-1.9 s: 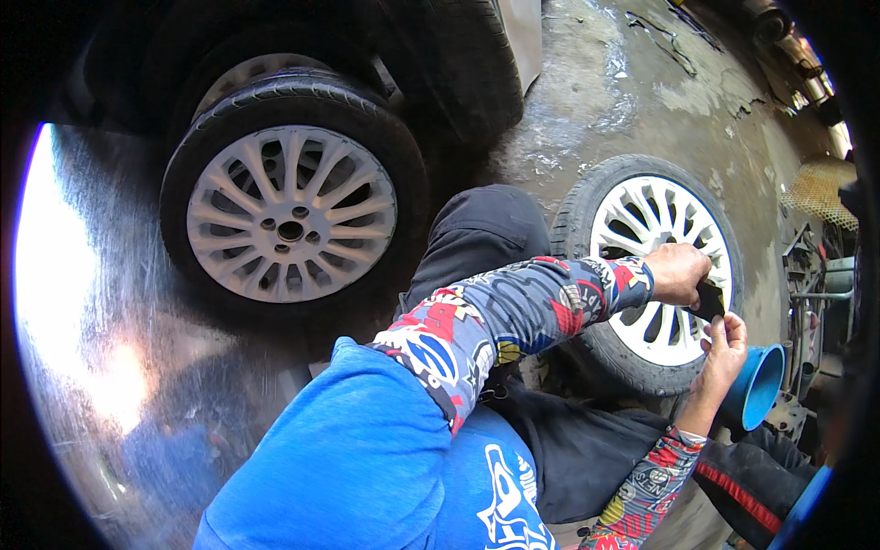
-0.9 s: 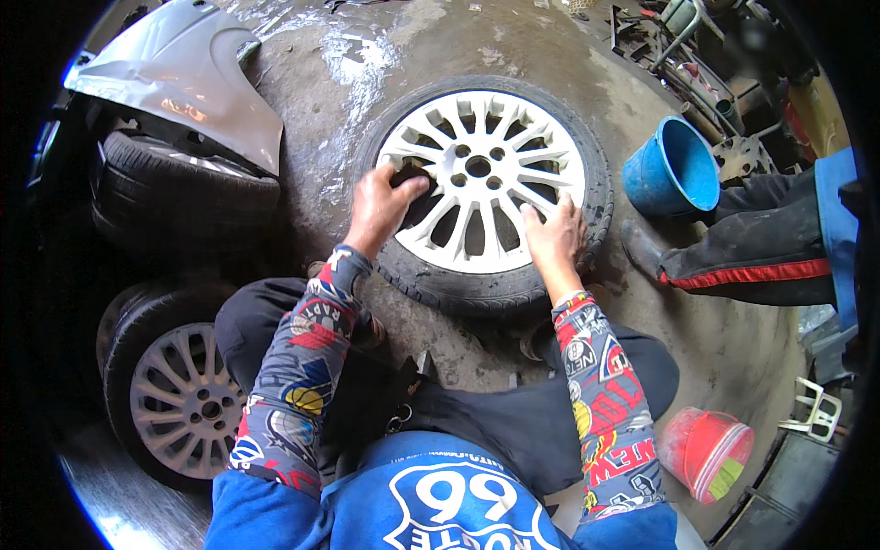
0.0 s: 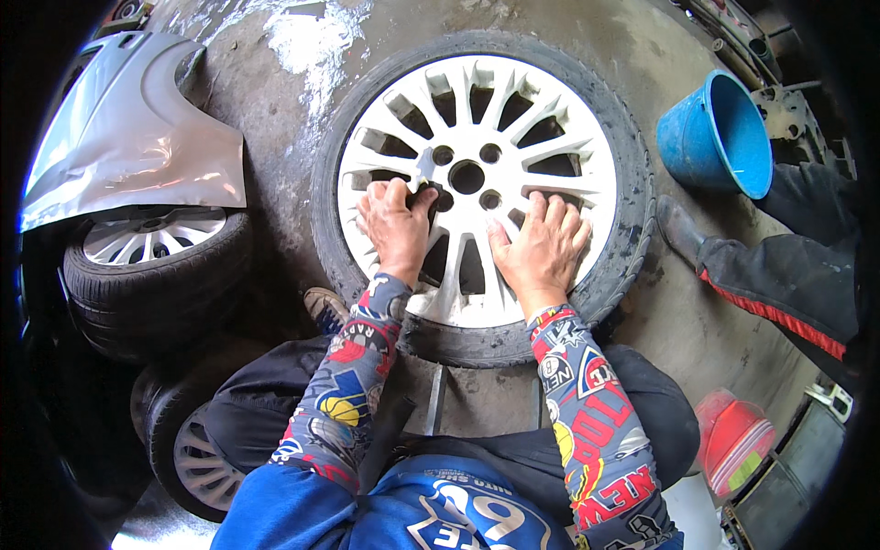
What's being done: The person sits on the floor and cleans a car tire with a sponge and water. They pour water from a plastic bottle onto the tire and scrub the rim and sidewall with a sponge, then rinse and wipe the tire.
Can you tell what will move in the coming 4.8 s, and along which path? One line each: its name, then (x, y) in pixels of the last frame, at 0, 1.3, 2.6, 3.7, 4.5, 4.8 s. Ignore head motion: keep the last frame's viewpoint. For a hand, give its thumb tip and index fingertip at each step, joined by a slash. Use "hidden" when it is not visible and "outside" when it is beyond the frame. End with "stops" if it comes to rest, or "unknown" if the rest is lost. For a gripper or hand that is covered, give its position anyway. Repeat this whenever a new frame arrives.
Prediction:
dark folded sandpaper piece: (419, 179) (414, 156) (413, 170) (425, 287) stops
left hand: (431, 180)/(408, 182) (430, 167)/(407, 169) (420, 178)/(397, 179) (343, 319)/(332, 306) (391, 334)/(372, 290) (383, 343)/(364, 295)
right hand: (500, 224)/(539, 197) (487, 224)/(536, 193) (490, 218)/(533, 199) (478, 214)/(523, 185) (663, 252)/(696, 207) (668, 263)/(694, 224)

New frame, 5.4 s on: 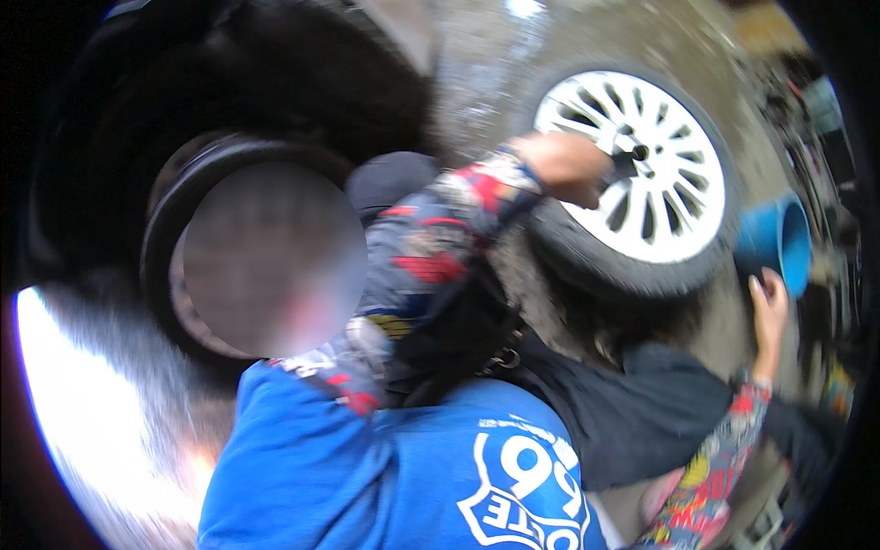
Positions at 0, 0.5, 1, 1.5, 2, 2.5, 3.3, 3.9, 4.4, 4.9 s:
left hand: (589, 204)/(579, 178) (602, 178)/(599, 155) (615, 221)/(610, 187) (592, 231)/(600, 187) (595, 229)/(604, 189) (594, 242)/(591, 206) (571, 233)/(573, 194) (586, 202)/(602, 169) (577, 217)/(591, 187) (578, 218)/(590, 186)
right hand: (754, 280)/(763, 269) (735, 247)/(743, 223) (715, 253)/(724, 222) (660, 237)/(674, 214) (670, 244)/(683, 225) (675, 252)/(687, 228) (653, 230)/(663, 214) (679, 191)/(685, 191) (650, 204)/(667, 192) (658, 210)/(674, 201)

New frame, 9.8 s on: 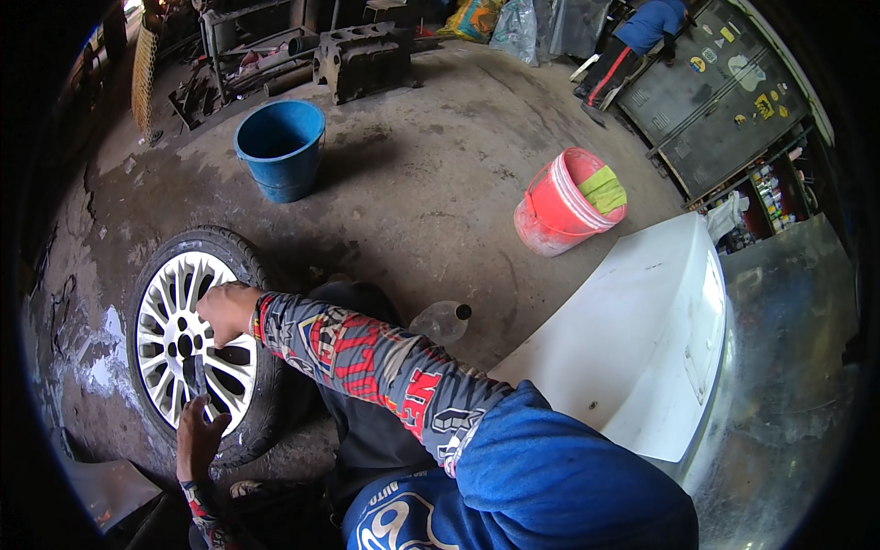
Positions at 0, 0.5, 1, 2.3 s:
left hand: (226, 420)/(204, 398) (198, 392)/(155, 362) (165, 384)/(120, 370) (175, 391)/(134, 368)
right hand: (222, 346)/(211, 318) (215, 338)/(193, 289) (215, 332)/(192, 268) (213, 317)/(198, 266)

